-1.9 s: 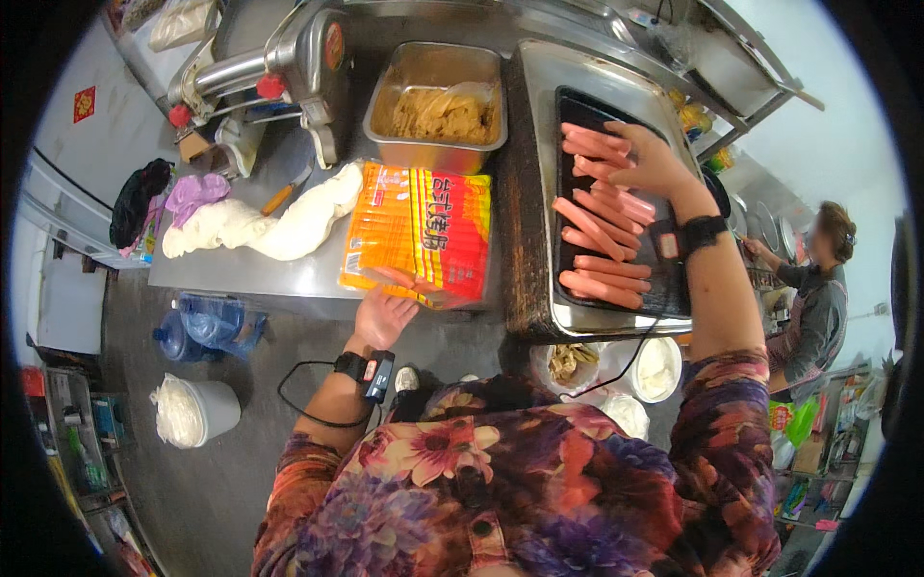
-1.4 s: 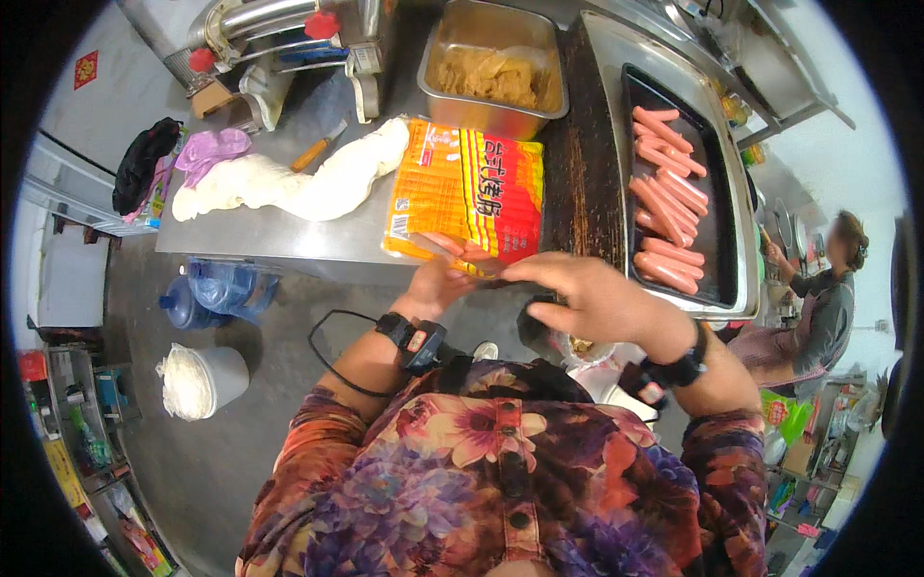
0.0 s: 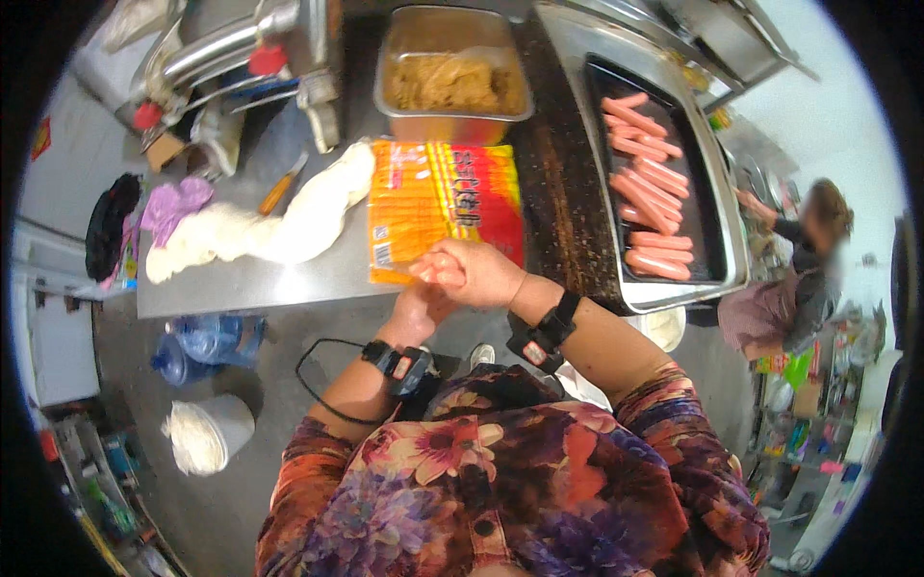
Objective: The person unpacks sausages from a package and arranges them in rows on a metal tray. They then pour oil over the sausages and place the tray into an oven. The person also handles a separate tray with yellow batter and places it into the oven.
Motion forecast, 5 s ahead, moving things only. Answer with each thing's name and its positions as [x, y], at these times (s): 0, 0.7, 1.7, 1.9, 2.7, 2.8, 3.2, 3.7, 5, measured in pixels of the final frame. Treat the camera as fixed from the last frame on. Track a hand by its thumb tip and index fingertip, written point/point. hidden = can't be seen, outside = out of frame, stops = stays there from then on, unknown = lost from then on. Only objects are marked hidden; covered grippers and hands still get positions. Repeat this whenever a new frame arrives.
bunch of pink sausages: [437, 268] [714, 156] [626, 88] stops
bunch of pink sausages: hidden hidden hidden hidden hidden hidden hidden [600, 227] [642, 87]
left hand: [432, 269]/[450, 263] [418, 277]/[431, 278] [422, 279]/[432, 275] [421, 271]/[433, 267] [403, 304]/[418, 301] [398, 308]/[412, 304] [390, 308]/[405, 304] [361, 298]/[377, 296] [364, 352]/[371, 342]
right hand: [431, 277]/[432, 258] [728, 166]/[728, 147] [667, 123]/[665, 92] [643, 212]/[633, 173] [414, 263]/[420, 260] [421, 263]/[424, 261] [415, 263]/[407, 256] [598, 264]/[589, 227] [647, 107]/[647, 100]

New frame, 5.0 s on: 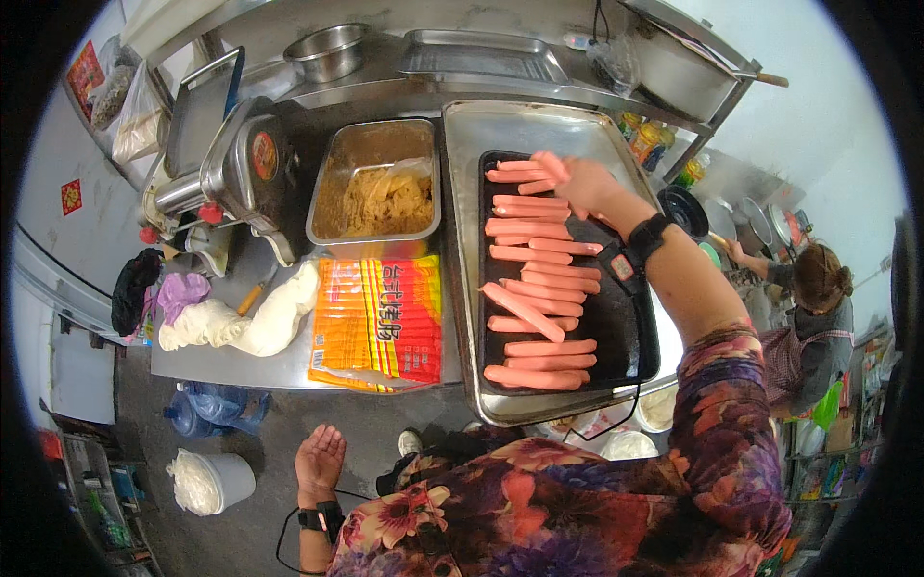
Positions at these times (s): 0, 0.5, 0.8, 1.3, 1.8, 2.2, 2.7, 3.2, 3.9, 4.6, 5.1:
bunch of pink sausages: [556, 170] [582, 176] [561, 176] [564, 208] [540, 220] [610, 252] [579, 265] [569, 264] [533, 333] [606, 301] [605, 322]
left hand: [312, 432]/[321, 425] [309, 439]/[322, 432] [310, 440]/[322, 430] [311, 437]/[322, 428] [322, 427]/[329, 420] [308, 435]/[317, 428] [315, 426]/[323, 419] [315, 421]/[323, 414] [318, 426]/[325, 418] [318, 422]/[327, 414] [326, 413]/[336, 406]
right hand: [561, 192]/[566, 183] [571, 178]/[576, 177] [553, 184]/[561, 176] [560, 218]/[569, 214] [541, 237]/[541, 213] [590, 238]/[595, 244] [571, 259]/[577, 250] [573, 295]/[575, 282] [534, 341]/[525, 325] [603, 321]/[608, 299] [606, 341]/[609, 307]

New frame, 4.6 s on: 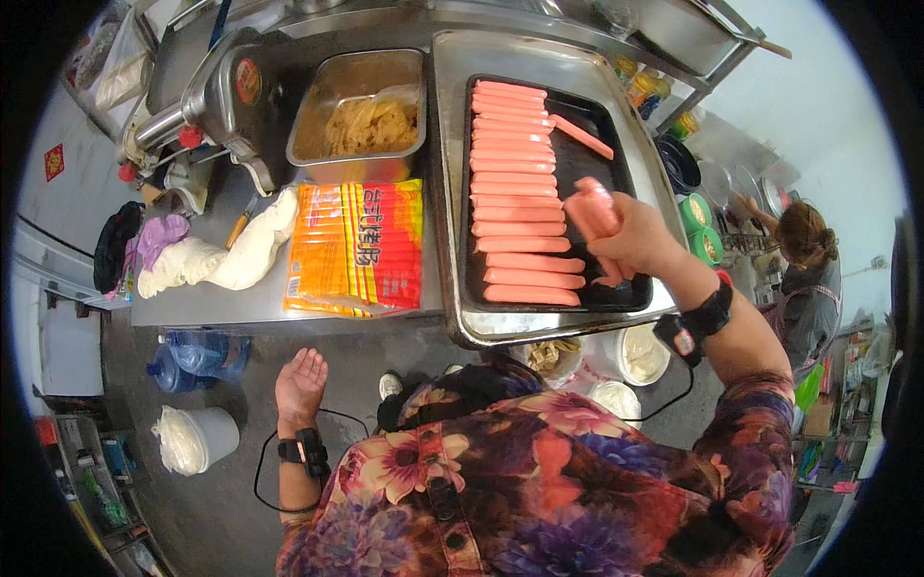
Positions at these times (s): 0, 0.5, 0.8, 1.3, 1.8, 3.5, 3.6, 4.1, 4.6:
bunch of pink sausages: [596, 224] [596, 244] [519, 261] [510, 253] [508, 242] [602, 267] [600, 268] [600, 278] [602, 275]
left hand: [294, 358]/[303, 350] [302, 347]/[312, 339] [298, 327]/[308, 319] [292, 313]/[302, 309] [288, 305]/[301, 300] [315, 327]/[327, 318] [315, 330]/[326, 321] [318, 325]/[330, 316] [306, 353]/[314, 344]
right hand: [593, 243]/[598, 222] [596, 263]/[599, 231] [536, 263]/[527, 237] [542, 257]/[524, 243] [533, 250]/[527, 231] [614, 284]/[598, 241] [618, 288]/[604, 248] [605, 265]/[577, 245] [592, 159]/[578, 134]

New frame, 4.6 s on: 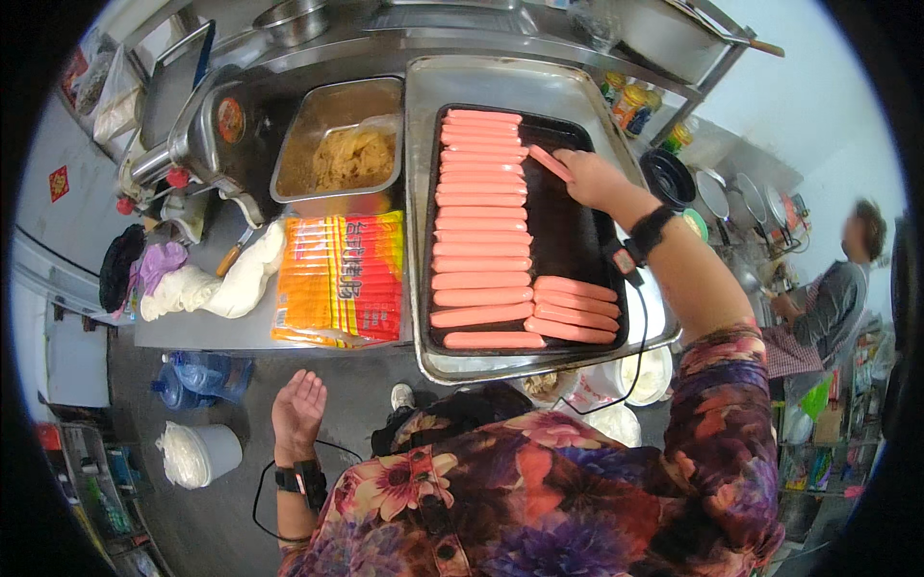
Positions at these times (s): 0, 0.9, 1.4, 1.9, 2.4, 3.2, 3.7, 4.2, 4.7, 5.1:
orange and red sausage package: [339, 278] [339, 278] [339, 278] [339, 278] [339, 278] [340, 276] [347, 265] [352, 256] [354, 264] [343, 267]
single pink sausage: [554, 166] [528, 148] [550, 172] [565, 272] [576, 272] stops
bunch of pink sausages: hidden hidden hidden hidden hidden hidden hidden hidden [344, 307] [327, 317]
left hand: [293, 381]/[302, 372] [285, 425]/[293, 417] [293, 403]/[300, 394] [308, 372]/[319, 364] [304, 329]/[318, 324] [312, 320]/[325, 314] [325, 292]/[335, 283] [334, 283]/[339, 265] [335, 313]/[337, 310] [322, 316]/[319, 312]
right hand: [571, 183]/[557, 157] [528, 154]/[536, 161] [557, 190]/[545, 165] [588, 273]/[571, 263] [478, 364]/[456, 322] [333, 354]/[329, 332] [363, 310]/[361, 283] [361, 307]/[359, 275] [361, 312]/[362, 305] [347, 326]/[350, 315]

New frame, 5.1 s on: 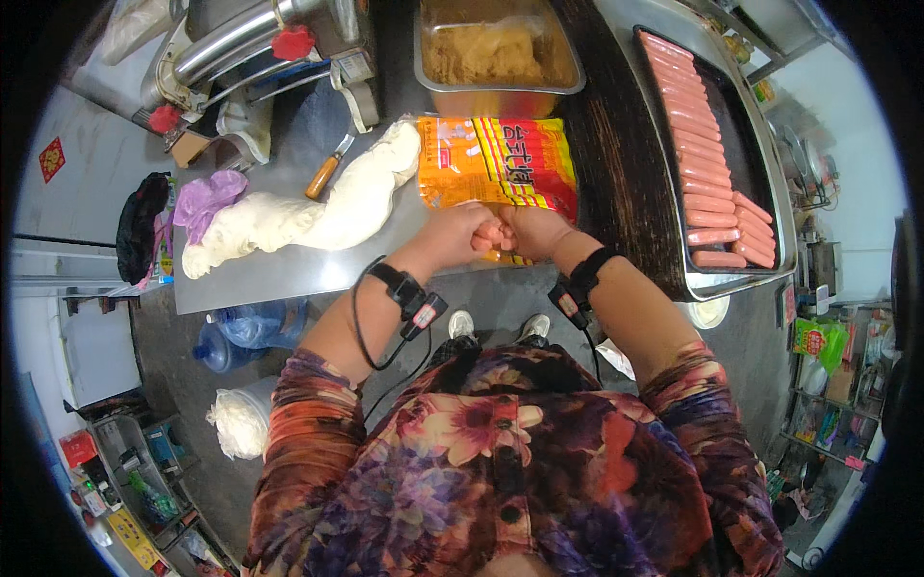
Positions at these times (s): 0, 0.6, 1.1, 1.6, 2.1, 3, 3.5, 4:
orange and red sausage package: [498, 176] [652, 144] [652, 144] [652, 144] [652, 144] [652, 144] [509, 192] [496, 184]
bunch of pink sausages: [485, 235] [627, 136] [748, 169] [730, 173] [720, 182] hidden hidden hidden
bunch of pink sausages: [505, 235] [757, 221] [796, 161] [725, 135] [729, 136] [737, 134] hidden hidden
left hand: [483, 233]/[481, 230] [672, 144]/[658, 128] [747, 189]/[744, 174] [717, 152]/[708, 114] [723, 187]/[716, 139] [579, 232]/[562, 170] [482, 264]/[474, 250] [462, 204]/[465, 194]
right hand: [503, 244]/[503, 232] [725, 240]/[743, 200] [793, 179]/[797, 155] [732, 156]/[716, 112] [728, 167]/[724, 129] [724, 206]/[712, 161] [766, 182]/[760, 139] [565, 313]/[544, 270]

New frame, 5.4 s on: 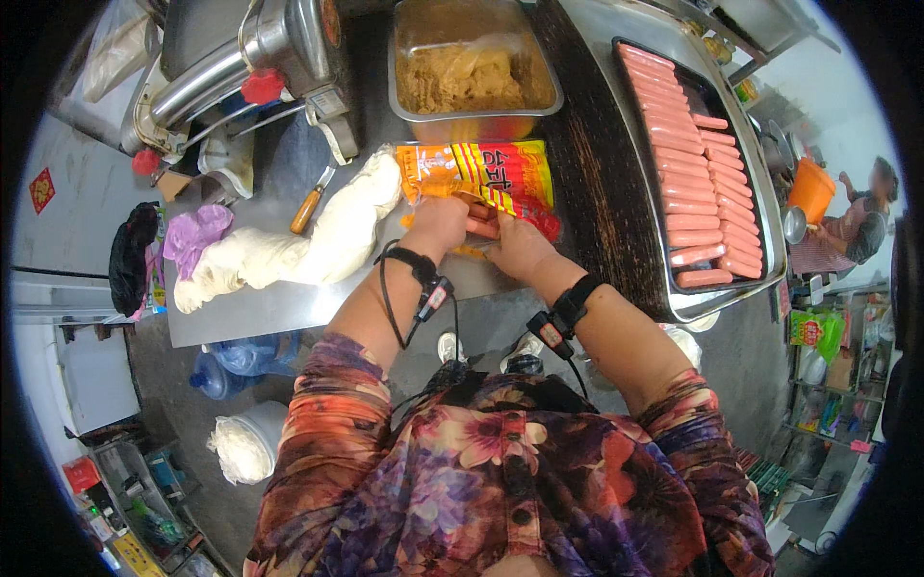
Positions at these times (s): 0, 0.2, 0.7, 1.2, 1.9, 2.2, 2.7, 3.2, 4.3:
orange and red sausage package: [476, 188] [477, 190] [475, 192] [483, 214] stops
bunch of pink sausages: [478, 221] [479, 250] [482, 262] [450, 239] [552, 171] [658, 83] [711, 95] [693, 97] [685, 101]
bunch of pink sausages: hidden hidden hidden [503, 235] [790, 149] [768, 116] [773, 133] [758, 119] [699, 111]
left hand: [457, 226]/[459, 216] [470, 240]/[473, 232] [478, 259]/[473, 258] [468, 248]/[467, 230] [560, 135]/[549, 117] [680, 77]/[661, 61] [699, 99]/[699, 82] [682, 107]/[683, 90] [689, 119]/[686, 105]
right hand: [497, 245]/[501, 221] [498, 239]/[492, 215] [495, 239]/[491, 225] [496, 244]/[498, 232] [784, 153]/[787, 138] [767, 124]/[768, 113] [772, 135]/[774, 123] [759, 120]/[758, 109] [708, 108]/[701, 92]

